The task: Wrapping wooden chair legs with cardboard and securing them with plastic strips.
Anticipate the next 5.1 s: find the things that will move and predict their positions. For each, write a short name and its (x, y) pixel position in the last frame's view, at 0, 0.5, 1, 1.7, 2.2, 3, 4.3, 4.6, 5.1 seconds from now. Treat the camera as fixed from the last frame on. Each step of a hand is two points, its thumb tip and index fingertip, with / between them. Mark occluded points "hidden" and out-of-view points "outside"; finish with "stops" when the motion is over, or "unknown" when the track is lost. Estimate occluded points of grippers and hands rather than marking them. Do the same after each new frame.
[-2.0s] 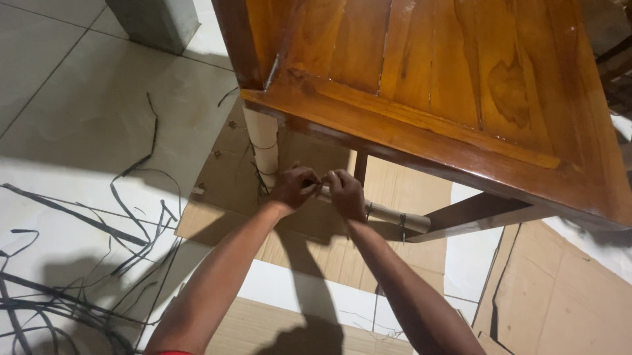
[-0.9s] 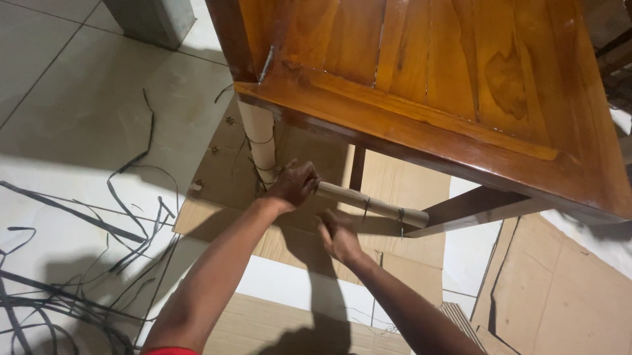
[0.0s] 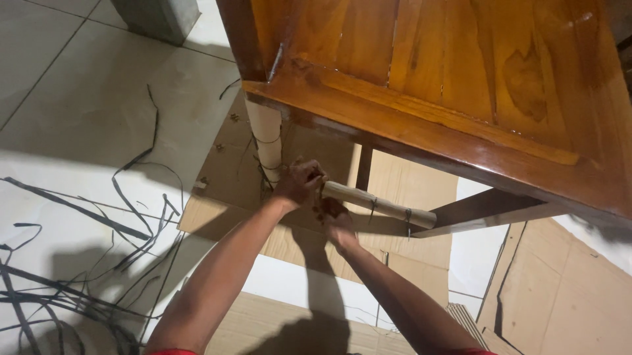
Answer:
left hand: (324, 179)/(323, 179) (328, 185)/(329, 184) (328, 189)/(330, 186) (330, 191)/(331, 187) (327, 188)/(330, 185) (328, 191)/(329, 184) (320, 169)/(319, 170) stops
right hand: (319, 209)/(320, 202) (326, 213)/(323, 213) (321, 215)/(319, 212) (332, 194)/(327, 191) (336, 189)/(338, 185) (333, 181)/(331, 183) (326, 204)/(325, 198) (328, 206)/(324, 198) (331, 208)/(327, 200)

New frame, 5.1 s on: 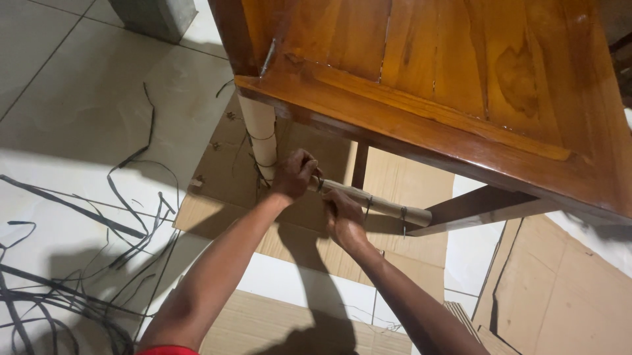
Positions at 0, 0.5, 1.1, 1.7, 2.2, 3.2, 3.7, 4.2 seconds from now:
left hand: (320, 166)/(318, 169) (320, 167)/(319, 170) (318, 171)/(318, 174) (317, 180)/(321, 174) stops
right hand: (327, 206)/(324, 198) (326, 203)/(323, 197) (321, 187)/(319, 179) (318, 184)/(319, 182) (319, 182)/(320, 182) (317, 185)/(320, 183) (319, 188)/(321, 183) (317, 186)/(315, 182)

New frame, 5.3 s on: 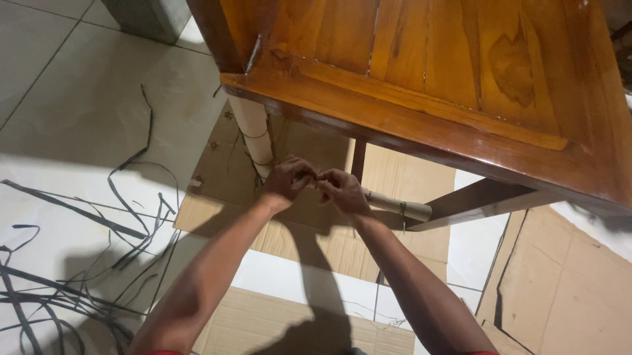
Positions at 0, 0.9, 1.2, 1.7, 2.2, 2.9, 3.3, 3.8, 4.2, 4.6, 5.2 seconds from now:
left hand: (311, 178)/(314, 176) (312, 178)/(315, 177) (311, 178)/(313, 178) (310, 179)/(314, 178) (310, 178)/(311, 177) (312, 179)/(313, 178) (310, 176)/(310, 175) (309, 174)/(310, 173) (309, 174)/(310, 173) (308, 175)/(311, 173) (302, 195)/(310, 169)
right hand: (318, 185)/(316, 179) (316, 184)/(312, 180) (317, 184)/(312, 179) (317, 185)/(313, 182) (315, 185)/(311, 182) (315, 185)/(315, 184) (321, 198)/(320, 191) (319, 206)/(319, 202) (319, 210)/(323, 212) (320, 212)/(320, 213) (350, 211)/(351, 220)

